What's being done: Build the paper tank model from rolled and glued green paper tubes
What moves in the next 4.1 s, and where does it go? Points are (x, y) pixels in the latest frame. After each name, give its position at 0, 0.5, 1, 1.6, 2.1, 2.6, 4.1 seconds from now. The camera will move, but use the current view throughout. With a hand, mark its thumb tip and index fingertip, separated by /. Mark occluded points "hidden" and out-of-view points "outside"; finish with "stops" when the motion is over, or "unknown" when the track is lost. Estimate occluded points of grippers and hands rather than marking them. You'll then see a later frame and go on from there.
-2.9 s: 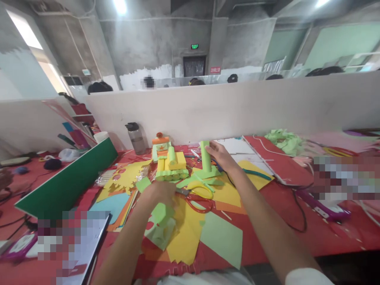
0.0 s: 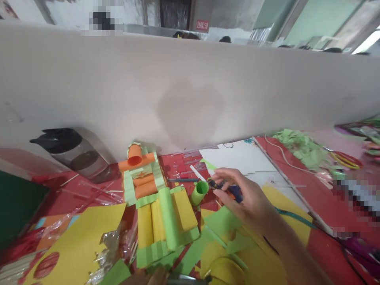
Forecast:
green paper tube: (199, 193) (199, 193) (199, 193) (199, 193) (199, 193) (198, 194) (196, 281)
small yellow paper rectangle: hidden outside outside outside outside (215, 274) outside
scissors with red and yellow handles: (209, 279) (209, 279) (192, 282) outside (255, 259) outside outside
right hand: (216, 191)/(213, 174) (218, 276)/(220, 266) outside/(199, 281) outside/(216, 284) (256, 254)/(250, 241) (198, 207)/(198, 181) (218, 276)/(207, 236)

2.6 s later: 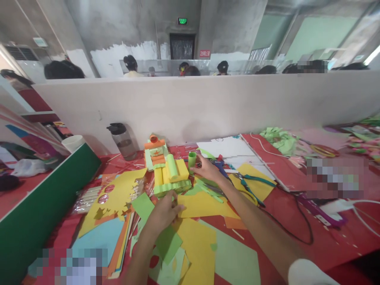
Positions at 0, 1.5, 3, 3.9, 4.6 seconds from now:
green paper tube: (192, 162) (186, 192) (183, 193) stops
small yellow paper rectangle: (201, 206) (187, 210) stops
left hand: (185, 204)/(178, 201) (187, 203)/(183, 180) (185, 202)/(184, 182) stops
right hand: (191, 167)/(192, 154) (199, 194)/(194, 179) (203, 180)/(202, 181) (200, 181)/(202, 181) (206, 183)/(197, 187)

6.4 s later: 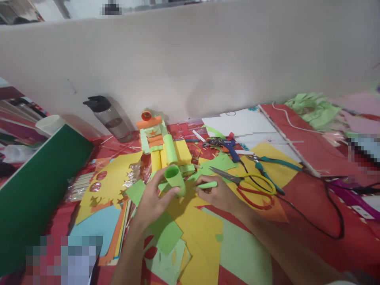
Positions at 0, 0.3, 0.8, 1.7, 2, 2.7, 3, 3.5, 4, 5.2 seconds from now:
green paper tube: (175, 180) (156, 175) (164, 189) (164, 186) (156, 189) stops
light green pen: (207, 185) (207, 186) (207, 186) (205, 187) (204, 188) (200, 185) (197, 190) (197, 186) (201, 183) (204, 182)
left hand: (178, 186)/(173, 167) (157, 177)/(153, 164) (165, 193)/(164, 183) (162, 191)/(165, 186) (168, 201)/(171, 209) (175, 208)/(182, 211) (176, 207)/(181, 212) stops
right hand: (197, 189)/(196, 191) (197, 190)/(197, 192) (197, 191)/(198, 194) (195, 190)/(198, 194) (193, 193)/(196, 197) (193, 188)/(189, 188) (191, 193)/(187, 193) (191, 189)/(188, 188) (194, 186)/(193, 186) (197, 185)/(197, 187)

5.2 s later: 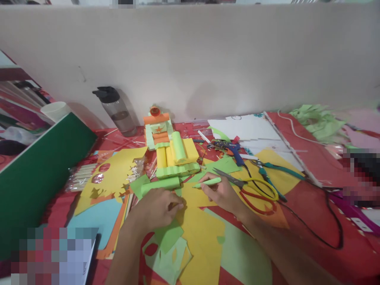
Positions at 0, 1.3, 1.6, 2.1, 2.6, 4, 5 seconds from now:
light green pen: (208, 183) (205, 188) (205, 182) (210, 181) (206, 187) (220, 174) (220, 187)
left hand: (180, 205)/(181, 213) (180, 204)/(179, 213) (180, 205)/(180, 212) (180, 204)/(182, 212) (180, 204)/(179, 213) (180, 204)/(177, 214) (191, 191)/(196, 179)
right hand: (201, 185)/(201, 187) (198, 190)/(197, 192) (199, 184)/(197, 185) (202, 184)/(203, 186) (198, 190)/(198, 193) (210, 174)/(207, 175) (205, 189)/(205, 186)

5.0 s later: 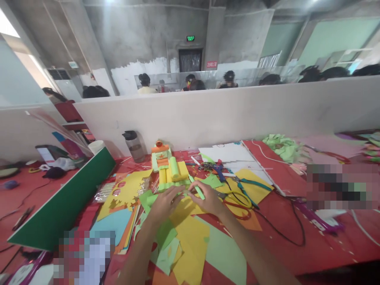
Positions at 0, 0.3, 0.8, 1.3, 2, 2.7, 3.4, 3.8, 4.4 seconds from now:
small yellow paper rectangle: (189, 207) (189, 207) (189, 207) (189, 207) (189, 207) (189, 207) (190, 209) (186, 189) (172, 164)
scissors with red and yellow handles: (230, 199) (230, 199) (230, 199) (230, 199) (230, 199) (230, 199) (224, 197) (225, 197) (217, 170)
left hand: (182, 196)/(186, 189) (181, 194)/(181, 191) (183, 194)/(182, 193) (183, 193)/(182, 187) (187, 195)/(182, 195) (182, 200)/(185, 196) (178, 201)/(181, 201) (176, 193)/(175, 187) (176, 174)/(173, 172)
right hand: (190, 193)/(191, 192) (193, 188)/(189, 182) (199, 183)/(192, 183) (196, 185)/(192, 187) (191, 191)/(189, 191) (203, 186)/(195, 180) (229, 203)/(220, 193) (234, 203)/(224, 196) (214, 179)/(208, 169)

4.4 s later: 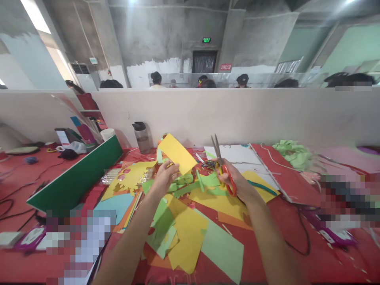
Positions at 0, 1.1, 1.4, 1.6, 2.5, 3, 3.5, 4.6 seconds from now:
small yellow paper rectangle: (177, 154) (167, 132) (166, 131) (168, 130) (167, 130) (170, 130) (172, 131) (176, 130)
scissors with red and yellow handles: (221, 165) (195, 150) (188, 152) stops
left hand: (180, 164)/(177, 162) (179, 141)/(178, 143) (180, 138)/(179, 146) (182, 138)/(179, 149) (182, 137)/(179, 147) (185, 138)/(181, 146) (185, 141)/(182, 146) (184, 141)/(181, 147)
right hand: (218, 171)/(212, 162) (191, 152)/(193, 157) (186, 154)/(188, 161) (184, 151)/(186, 159) (183, 153)/(187, 159) (185, 152)/(188, 158) (186, 152)/(191, 160) (188, 154)/(194, 162)

